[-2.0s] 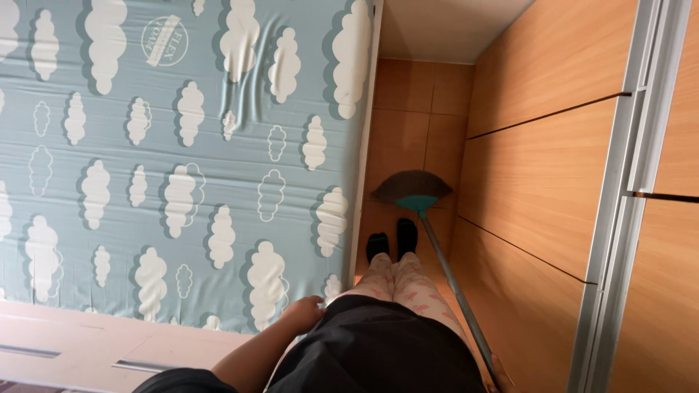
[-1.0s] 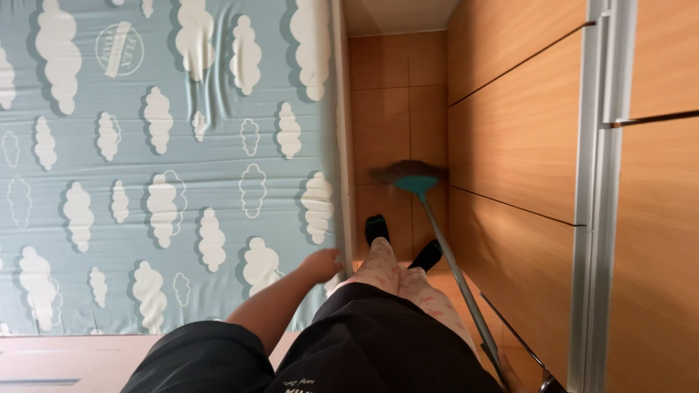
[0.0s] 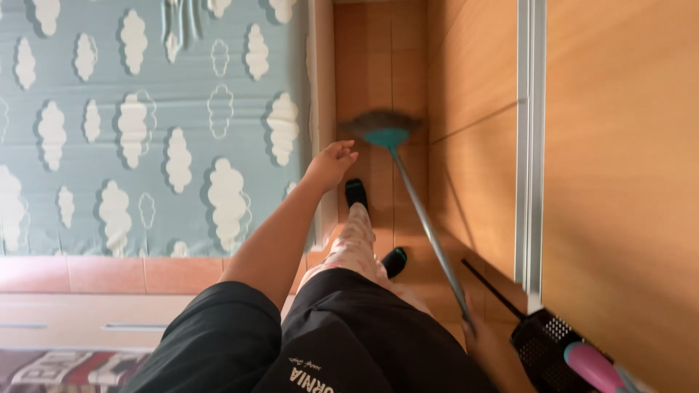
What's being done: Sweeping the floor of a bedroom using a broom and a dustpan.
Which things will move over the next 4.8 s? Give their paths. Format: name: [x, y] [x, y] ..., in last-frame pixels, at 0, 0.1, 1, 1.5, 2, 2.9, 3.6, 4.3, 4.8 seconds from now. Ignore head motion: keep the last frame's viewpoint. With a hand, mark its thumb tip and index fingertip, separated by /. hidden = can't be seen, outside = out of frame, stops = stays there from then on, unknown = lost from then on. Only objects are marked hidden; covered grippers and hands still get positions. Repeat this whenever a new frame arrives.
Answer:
broom with teal head, grey bristles and grey handle: [414, 200] [405, 193] [401, 231] [431, 318] [417, 311] [419, 379] outside outside outside
left hand: [354, 158]/[348, 145] [353, 182]/[347, 170] [305, 257]/[300, 243] [324, 307]/[318, 295] [337, 371]/[328, 354] outside outside outside outside
right hand: [466, 313]/[469, 287] [446, 297]/[450, 268] [430, 321]/[438, 296] outside outside/[463, 366] outside outside unknown

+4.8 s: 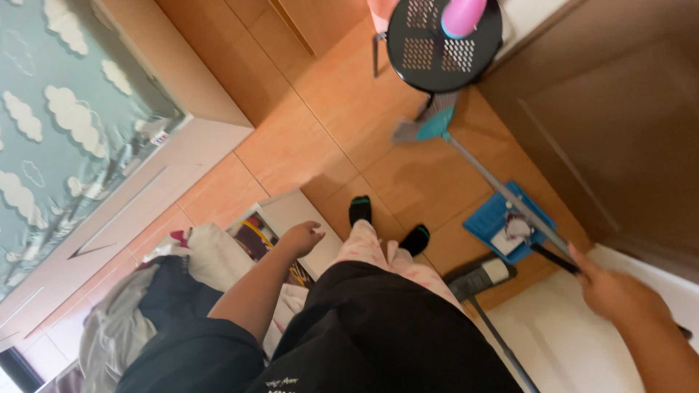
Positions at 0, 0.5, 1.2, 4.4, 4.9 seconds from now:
broom with teal head, grey bristles and grey handle: [488, 177] [548, 254] [527, 265] hidden hidden
left hand: [324, 233]/[318, 225] [388, 262]/[382, 248] [380, 254]/[372, 242] [384, 258]/[378, 241] [395, 256]/[390, 237]
right hand: [581, 280]/[573, 250] [643, 369]/[634, 337] [611, 352]/[595, 328] unknown

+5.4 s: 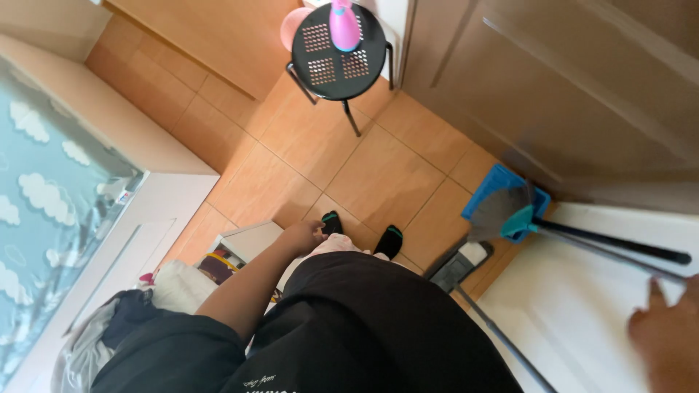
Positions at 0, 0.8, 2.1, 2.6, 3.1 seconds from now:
left hand: [326, 237]/[321, 224] [234, 241]/[233, 237] [198, 223]/[204, 229] [116, 267]/[130, 266] [121, 298]/[131, 296]
right hand: [599, 296]/[616, 255] [408, 181]/[415, 165] unknown

